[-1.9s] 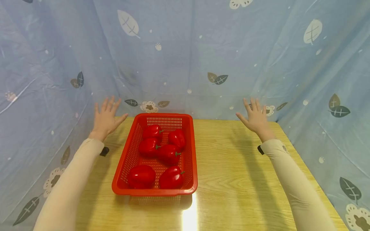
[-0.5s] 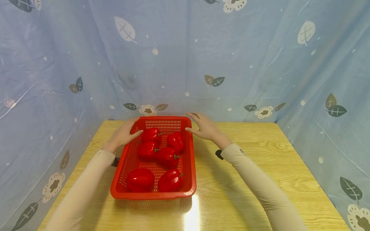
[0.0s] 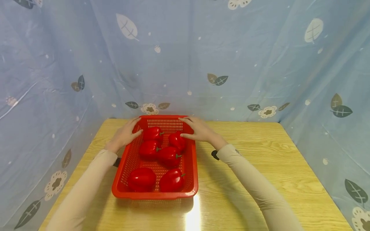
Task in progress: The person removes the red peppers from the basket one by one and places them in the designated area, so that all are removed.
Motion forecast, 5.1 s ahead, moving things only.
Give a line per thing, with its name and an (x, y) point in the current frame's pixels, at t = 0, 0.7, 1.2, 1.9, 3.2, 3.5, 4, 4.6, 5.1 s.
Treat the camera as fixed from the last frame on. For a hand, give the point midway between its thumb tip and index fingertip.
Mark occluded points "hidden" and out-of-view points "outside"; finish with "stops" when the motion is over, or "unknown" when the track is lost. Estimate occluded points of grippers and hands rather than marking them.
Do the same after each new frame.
red bell pepper: (177, 141) (177, 141) (176, 140) (176, 138) (190, 120) (196, 120) (211, 122) (229, 127) (237, 131)
right hand: (181, 127) (172, 135) (172, 138) (172, 136) (190, 115) (196, 115) (211, 117) (230, 121) (238, 125)

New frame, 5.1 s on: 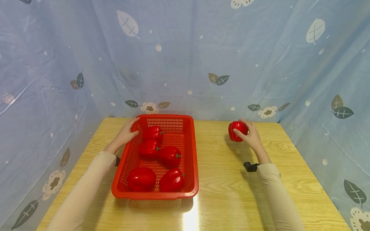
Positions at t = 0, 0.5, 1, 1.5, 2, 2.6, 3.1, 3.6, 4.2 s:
red bell pepper: (238, 131) (246, 135) (251, 139) stops
right hand: (239, 125) (247, 129) (253, 133) (254, 133) (251, 128) (239, 123) (225, 120) (209, 119) (196, 119)

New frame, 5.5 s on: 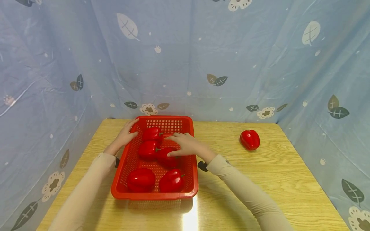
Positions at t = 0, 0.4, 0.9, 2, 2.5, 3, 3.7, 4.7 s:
red bell pepper: (168, 158) (168, 158) (167, 156) (175, 141) (190, 127) (207, 123) (225, 132) (230, 137)
right hand: (167, 148) (165, 154) (165, 155) (175, 139) (191, 125) (210, 121) (226, 128) (231, 133)

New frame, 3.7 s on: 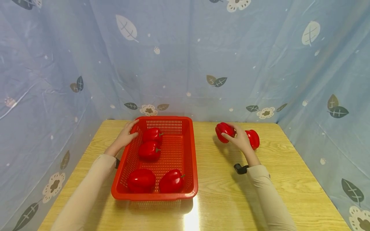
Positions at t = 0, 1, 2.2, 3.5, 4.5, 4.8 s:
right hand: (226, 129) (231, 133) (223, 126) (195, 124) (176, 122) (171, 122)

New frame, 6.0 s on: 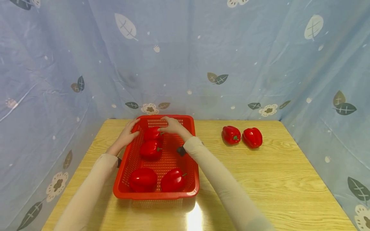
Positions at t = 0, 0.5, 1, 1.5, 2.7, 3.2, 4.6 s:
red bell pepper: (153, 134) (153, 134) (153, 134) (152, 135) (153, 132) (154, 131) (173, 126)
right hand: (160, 125) (158, 129) (155, 132) (156, 134) (156, 131) (159, 129) (178, 126)

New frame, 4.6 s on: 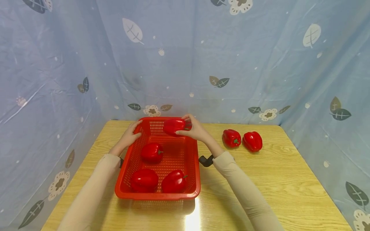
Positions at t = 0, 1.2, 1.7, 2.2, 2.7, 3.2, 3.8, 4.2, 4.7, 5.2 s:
red bell pepper: (175, 126) (195, 126) (203, 128) (210, 131) (216, 135) (223, 139) (230, 146) (237, 151) (247, 156) (254, 157)
right hand: (180, 127) (201, 126) (210, 128) (217, 131) (224, 135) (230, 139) (238, 147) (246, 152) (256, 156) (263, 156)

